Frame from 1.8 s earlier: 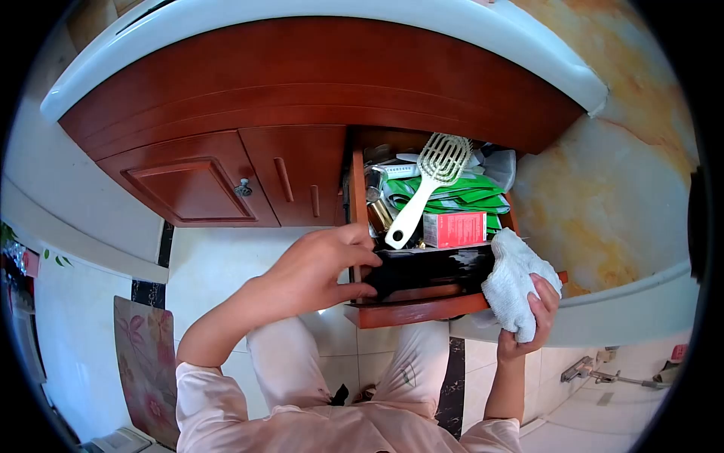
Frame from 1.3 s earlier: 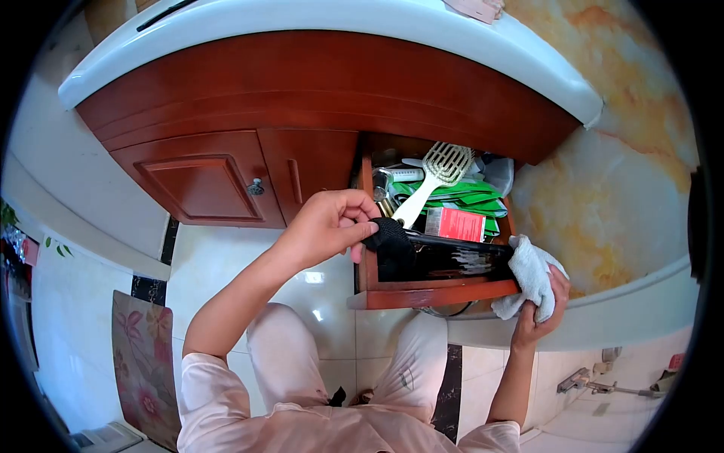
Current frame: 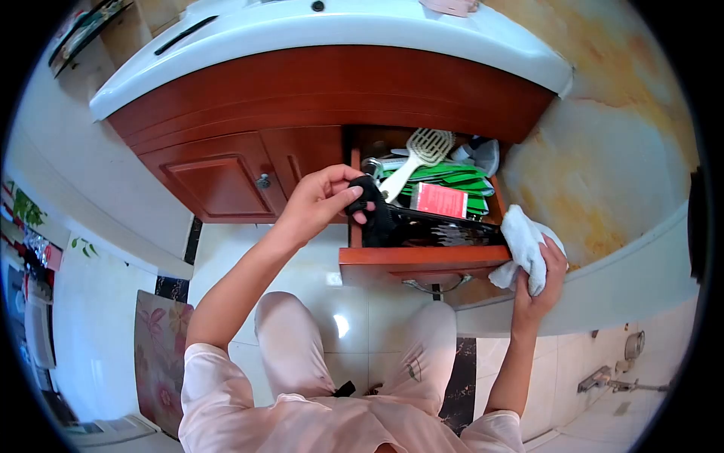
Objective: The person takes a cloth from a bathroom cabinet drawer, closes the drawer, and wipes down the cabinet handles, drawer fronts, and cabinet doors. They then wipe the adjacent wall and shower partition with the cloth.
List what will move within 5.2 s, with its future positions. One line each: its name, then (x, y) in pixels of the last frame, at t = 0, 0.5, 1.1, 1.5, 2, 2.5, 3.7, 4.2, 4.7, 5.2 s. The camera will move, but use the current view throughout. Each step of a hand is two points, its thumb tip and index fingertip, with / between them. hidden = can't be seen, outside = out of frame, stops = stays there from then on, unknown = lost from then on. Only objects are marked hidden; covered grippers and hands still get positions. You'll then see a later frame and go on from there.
white cloth: (525, 249) (478, 245) (491, 240) (428, 236) (472, 238) (501, 235) (373, 168) (461, 212) (450, 210) (503, 194)
wooden drawer with hairbrush and green packets: (425, 213) (425, 213) (425, 213) (425, 213) (423, 214) (423, 200) (430, 173) stops
black fabric band: (371, 207) (370, 203) (401, 228) (394, 221) (387, 214) hidden hidden hidden hidden hidden
left hand: (360, 190)/(366, 186) (349, 185)/(345, 186) (377, 242)/(389, 230) (379, 239)/(397, 226) (354, 250)/(353, 221) (354, 205)/(345, 187) (335, 187)/(341, 172) (338, 195)/(345, 183) (364, 210)/(371, 201) (358, 215)/(366, 204)
right hand: (526, 269)/(541, 245) (477, 270)/(493, 244) (489, 260)/(507, 232) (434, 261)/(445, 235) (447, 266)/(454, 259) (486, 242)/(502, 235) (368, 188)/(367, 167) (450, 218)/(465, 213) (440, 216)/(453, 204) (498, 206)/(513, 193)

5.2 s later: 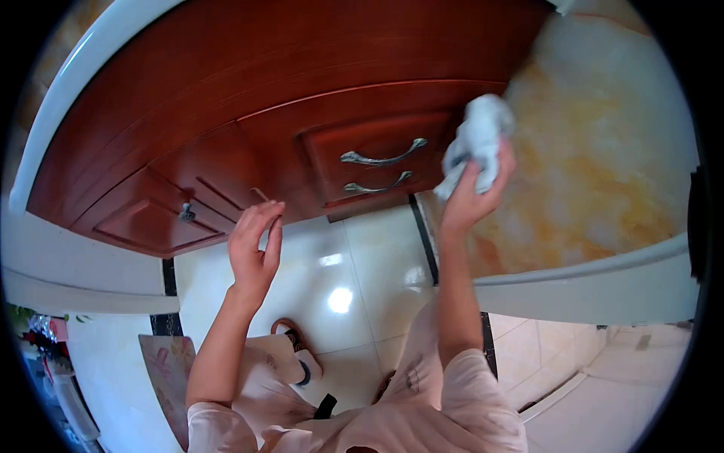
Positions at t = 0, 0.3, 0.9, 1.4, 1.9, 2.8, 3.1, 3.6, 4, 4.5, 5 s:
white cloth: (477, 142) (457, 148) (326, 207) (311, 217) (378, 197) (359, 210) (388, 191) (405, 154) (323, 173) (349, 162) (367, 199)
left hand: (277, 222)/(281, 207) (255, 229)/(257, 214) (250, 243)/(253, 231) (239, 250)/(240, 236) (259, 261)/(258, 246) (288, 249)/(291, 235) (288, 252)/(290, 239) (292, 250)/(294, 236) (307, 245)/(311, 232) (301, 237)/(304, 226) (318, 231)/(325, 212)
right hand: (474, 160)/(493, 138) (421, 159)/(443, 141) (319, 221)/(317, 216) (306, 224)/(311, 208) (392, 189)/(400, 177) (372, 208)/(375, 195) (385, 191)/(395, 177) (403, 173)/(402, 142) (318, 199)/(298, 176) (343, 184)/(329, 166) (377, 210)/(377, 192)

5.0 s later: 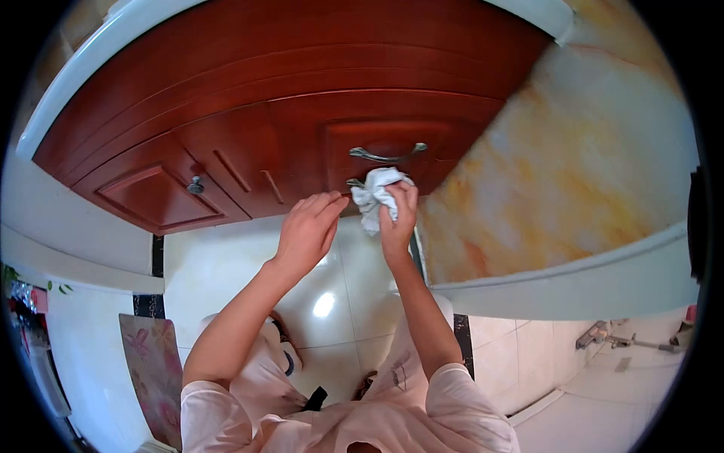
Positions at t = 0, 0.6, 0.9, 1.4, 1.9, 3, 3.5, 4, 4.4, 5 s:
white cloth: (378, 195) (463, 265) (465, 230) (451, 225) (269, 292) (321, 249) (343, 244) (294, 233) (293, 207) (346, 264)
wooden drawer with plastic cup and yellow box: (360, 183) (380, 200) (376, 223) (374, 219) (374, 219) (374, 219) (374, 219) (381, 217) (378, 214) (385, 217)
left hand: (334, 218)/(344, 200) (386, 240)/(392, 228) (387, 281)/(396, 259) (307, 245)/(307, 237) (246, 219)/(245, 206) (312, 266)/(307, 242) (331, 269)/(352, 241) (294, 243)/(290, 223) (296, 215)/(291, 198) (361, 295)/(358, 266)
right hand: (385, 206)/(388, 190) (476, 273)/(482, 259) (468, 249)/(472, 225) (449, 254)/(450, 226) (286, 295)/(269, 273) (396, 201)/(405, 200) (414, 210)/(418, 211) (431, 211)/(433, 212) (430, 208)/(433, 209) (338, 295)/(337, 257)

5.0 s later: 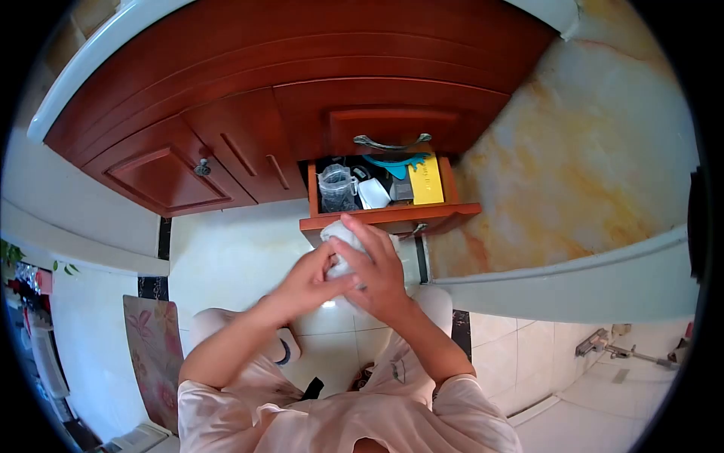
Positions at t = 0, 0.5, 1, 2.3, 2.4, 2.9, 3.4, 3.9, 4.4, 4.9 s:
white cloth: (343, 247) (442, 219) (436, 213) (376, 191) (370, 192) (418, 185) (390, 200) (369, 198) (375, 201) (398, 199)
wooden drawer with plastic cup and yellow box: (385, 202) (380, 201) (380, 183) (379, 171) stops
left hand: (356, 278)/(355, 250) (333, 245)/(327, 234) (321, 189)/(321, 184) (303, 216)/(304, 197) (308, 220)/(309, 202) (311, 226)/(311, 211) (328, 231)/(330, 218) (325, 234)/(325, 221) (326, 237)/(326, 225) (336, 247)/(337, 235)
right hand: (333, 278)/(333, 238) (445, 214)/(459, 193) (462, 204)/(461, 202) (385, 189)/(400, 175) (376, 193)/(387, 177) (428, 189)/(430, 170) (422, 199)/(421, 184) (397, 194)/(390, 180) (404, 191)/(396, 179) (403, 193)/(414, 183)

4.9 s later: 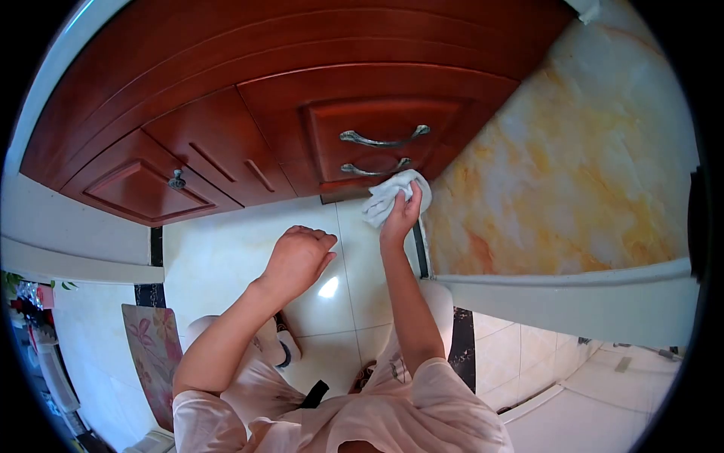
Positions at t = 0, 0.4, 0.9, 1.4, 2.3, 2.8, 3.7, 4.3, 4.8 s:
white cloth: (394, 196) (422, 194) (285, 214) (359, 215) (400, 205) (339, 225) (324, 213) (314, 173) (377, 197)
left hand: (328, 257)/(329, 244) (325, 263)/(326, 249) (336, 267)/(342, 248) (327, 260)/(330, 247) (333, 241)/(328, 221) (316, 210)/(330, 206) (332, 216)/(330, 202) (320, 177)/(312, 168) (378, 203)/(369, 190)
right hand: (399, 190)/(411, 178) (416, 187)/(435, 173) (304, 211)/(315, 193) (374, 208)/(379, 191) (414, 201)/(413, 188) (366, 239)/(366, 216) (336, 225)/(331, 209) (333, 223)/(336, 195) (403, 205)/(404, 190)

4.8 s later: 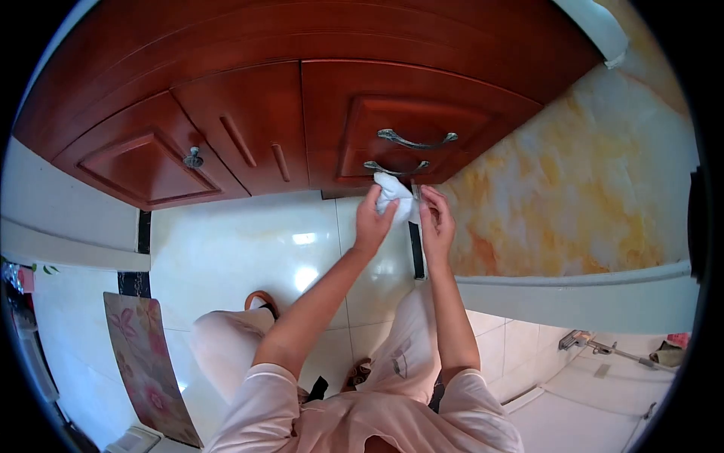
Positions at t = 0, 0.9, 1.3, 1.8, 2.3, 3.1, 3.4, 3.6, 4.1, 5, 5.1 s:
white cloth: (394, 196) (388, 187) (398, 198) (412, 216) (404, 211) (393, 194) (399, 188) (400, 187) (371, 196) (413, 172) (409, 176)
left hand: (395, 202)/(386, 189) (396, 195)/(381, 183) (394, 194)/(387, 189) (399, 194)/(402, 200) (402, 205)/(405, 185) (389, 184)/(393, 175) (391, 177)/(389, 173) (393, 176)/(387, 173) (401, 196)/(387, 182) (391, 186)/(384, 180) (391, 188)/(384, 182)
right hand: (422, 206)/(423, 192) (408, 179)/(409, 174) (411, 190)/(417, 181) (414, 211)/(417, 197) (424, 195)/(426, 187) (405, 190)/(401, 184) (420, 166)/(419, 162) (406, 165)/(412, 168) (421, 160)/(418, 164) (455, 164)/(450, 167) (446, 167)/(442, 170)

